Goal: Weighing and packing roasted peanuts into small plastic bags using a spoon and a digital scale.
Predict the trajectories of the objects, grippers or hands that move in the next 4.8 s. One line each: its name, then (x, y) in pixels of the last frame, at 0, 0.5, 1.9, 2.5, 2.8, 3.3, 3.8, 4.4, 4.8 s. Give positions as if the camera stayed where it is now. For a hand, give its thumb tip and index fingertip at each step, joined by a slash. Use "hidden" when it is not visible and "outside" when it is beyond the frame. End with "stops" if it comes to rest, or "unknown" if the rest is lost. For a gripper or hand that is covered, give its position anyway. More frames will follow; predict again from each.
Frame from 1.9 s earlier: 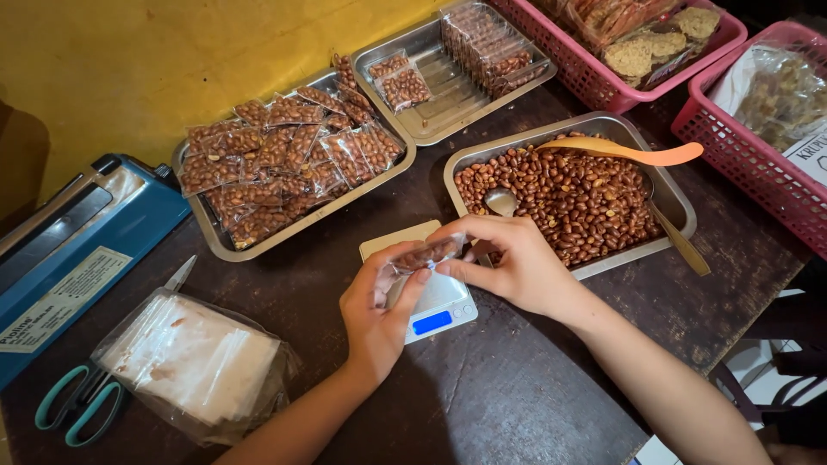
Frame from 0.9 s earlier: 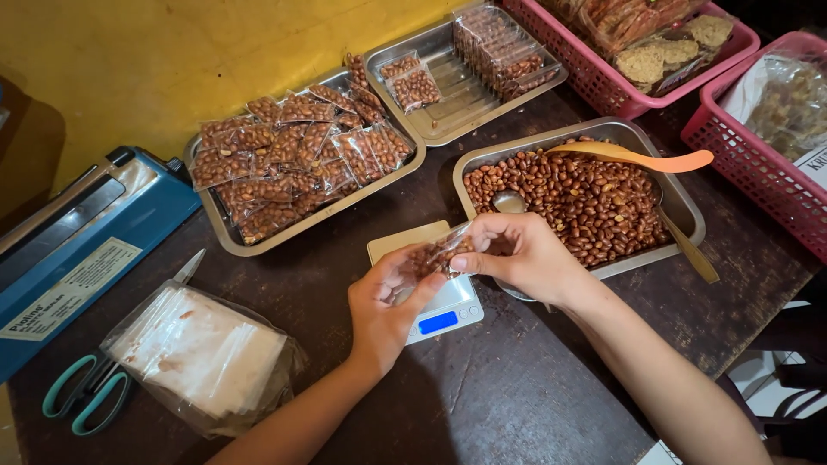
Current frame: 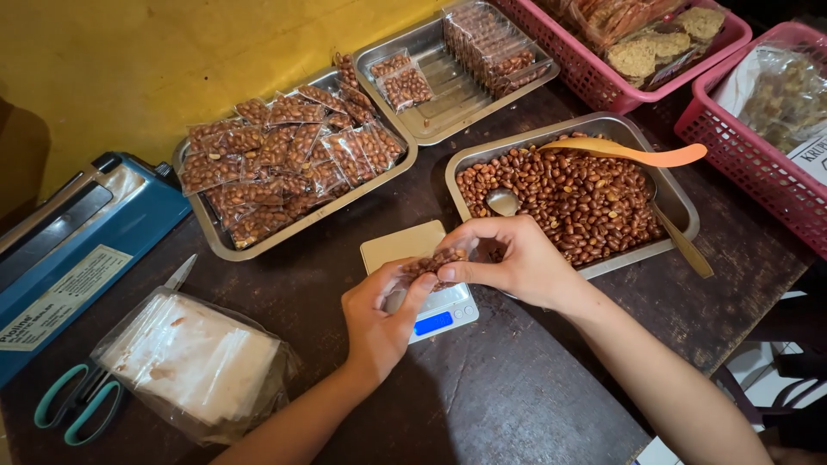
left hand: (430, 279)/(426, 264) (427, 280)/(427, 270) (425, 277)/(419, 257) (427, 278)/(419, 255) (434, 278)/(409, 247) stops
right hand: (435, 279)/(435, 258) (436, 276)/(433, 259) (433, 271)/(430, 259) (437, 258)/(438, 259) (438, 282)/(431, 251) (440, 281)/(434, 250) (443, 274)/(434, 246) (450, 270)/(444, 234) (447, 260)/(445, 213)

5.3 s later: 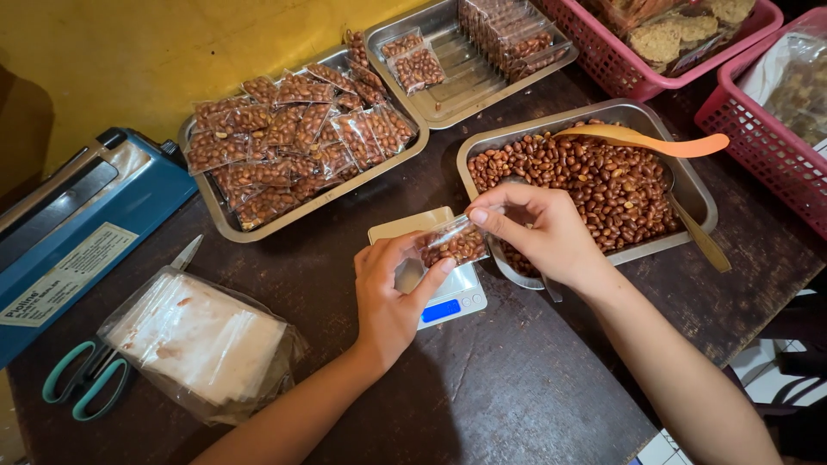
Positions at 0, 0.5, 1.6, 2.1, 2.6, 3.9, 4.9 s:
small clear bag filled with peanuts: (452, 243) (452, 248) (464, 281) (477, 266) (482, 260) (465, 245) (454, 253)
left hand: (453, 268)/(427, 237) (452, 270)/(421, 261) (450, 264)/(447, 267) (448, 264)/(445, 268) (449, 268)/(444, 272) (455, 270)/(435, 254) (450, 271)/(434, 242)
right hand: (472, 215)/(466, 209) (468, 226)/(463, 216) (459, 256)/(450, 258) (474, 231)/(464, 233) (484, 219)/(478, 223) (477, 221)/(470, 203) (463, 264)/(459, 241)

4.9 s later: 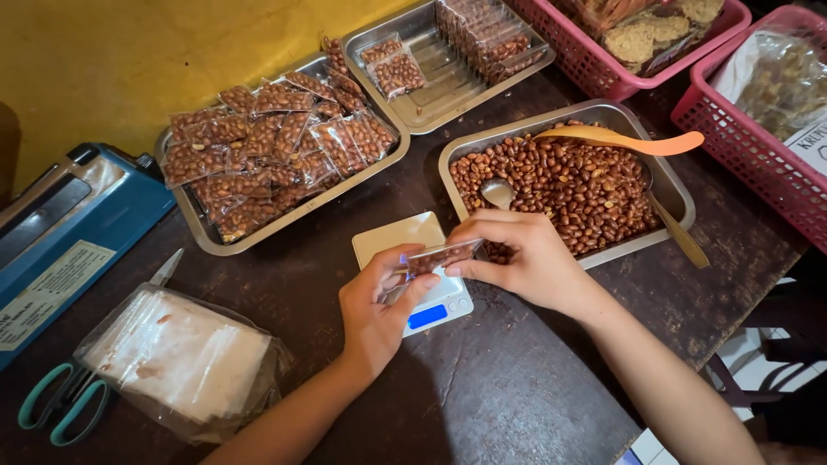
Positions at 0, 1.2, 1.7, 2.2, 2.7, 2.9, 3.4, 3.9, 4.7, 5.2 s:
small clear bag filled with peanuts: (437, 261) (445, 265) (431, 264) (430, 262) (430, 261) (430, 261) (430, 261) (436, 274) (425, 85) (425, 94)
left hand: (435, 278)/(418, 249) (432, 278)/(423, 263) (434, 268)/(409, 282) (428, 258)/(398, 267) (391, 246)/(395, 263) (389, 246)/(395, 262) (451, 283)/(435, 251) (435, 292)/(424, 256) (419, 99)/(408, 61) (450, 107)/(424, 74)
right hand: (446, 272)/(442, 249) (448, 282)/(445, 254) (448, 271)/(453, 203) (446, 264)/(456, 247) (478, 222)/(484, 224) (481, 216)/(485, 220) (479, 213)/(485, 218) (488, 222)/(493, 226) (521, 188)/(525, 187) (524, 197)/(525, 194)

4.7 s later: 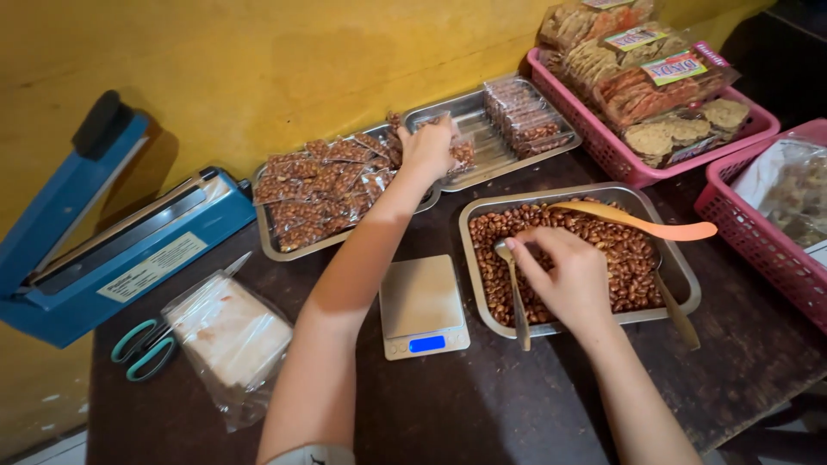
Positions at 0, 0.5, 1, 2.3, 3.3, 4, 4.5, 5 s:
small clear plastic bag: hidden hidden hidden (384, 322) (428, 285) (416, 294) (413, 294) (424, 290)
left hand: (454, 164)/(450, 133) (469, 173)/(453, 146) (324, 385)/(321, 374) (387, 327)/(391, 321) (426, 300)/(413, 265) (382, 267)/(397, 263) (391, 280)/(402, 265) (397, 273)/(401, 264)
right hand: (510, 243)/(513, 243) (509, 251)/(511, 249) (390, 369)/(390, 364) (394, 319)/(390, 316) (444, 297)/(449, 296) (430, 311)/(434, 318) (430, 315)/(415, 302) (455, 297)/(437, 297)

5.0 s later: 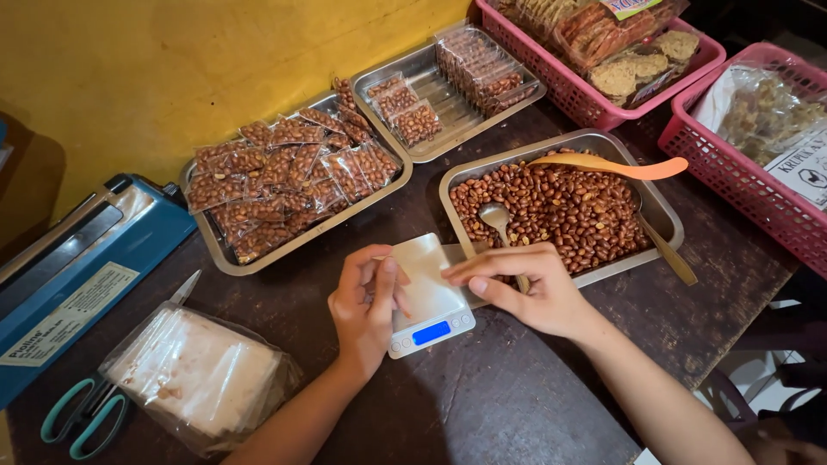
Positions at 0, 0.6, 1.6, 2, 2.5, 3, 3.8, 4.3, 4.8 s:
small clear plastic bag: (429, 278) (431, 274) (437, 268) (432, 256) (433, 257) (433, 257) (440, 263) (441, 267) (445, 269)
small metal spoon: (505, 240) (505, 240) (505, 240) (505, 240) (504, 259) (523, 199) (559, 201) (573, 200) (541, 233)
left hand: (391, 262)/(392, 252) (385, 261)/(394, 253) (432, 280)/(432, 262) (417, 268)/(417, 244) (421, 268)/(419, 242) (421, 268)/(417, 243) (432, 277)/(431, 249) (436, 277)/(439, 259) (439, 281)/(446, 264)
right hand: (473, 280)/(451, 283) (466, 286)/(456, 294) (488, 273)/(464, 258) (542, 290)/(507, 297) (518, 291)/(495, 290) (527, 207)/(521, 199) (573, 177)/(594, 146) (606, 165)/(620, 144) (576, 207)/(593, 183)

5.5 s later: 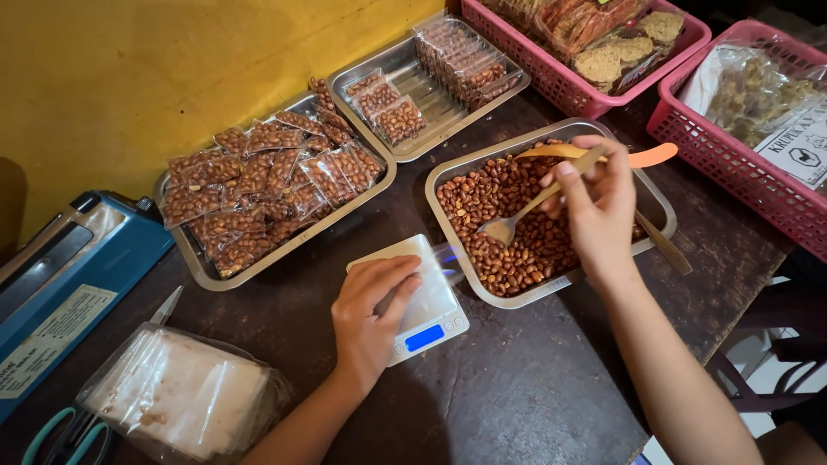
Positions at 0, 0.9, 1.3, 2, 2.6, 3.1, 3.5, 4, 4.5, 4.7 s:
small clear plastic bag: (432, 269) (425, 279) (425, 281) (408, 284) (407, 284) (419, 284) (412, 279) (407, 281) (403, 285) (402, 286)
small metal spoon: (543, 195) (511, 233) (555, 201) (522, 129) (511, 172) (527, 173) (520, 177) (510, 186) (540, 159) (531, 164)
left hand: (420, 280)/(418, 261) (430, 289)/(426, 268) (423, 282)/(424, 266) (365, 279)/(389, 269) (378, 269)/(382, 258) (416, 276)/(416, 276) (404, 270)/(406, 268) (398, 272)/(399, 273) (393, 273)/(395, 273) (375, 267)/(383, 264)
right hand: (565, 165)/(576, 141) (541, 194)/(559, 159) (601, 161)/(618, 148) (548, 86)/(571, 64) (526, 132)/(540, 114) (549, 125)/(562, 108) (542, 128)/(548, 115) (538, 133)/(546, 119) (570, 112)/(578, 104) (556, 120)/(563, 106)

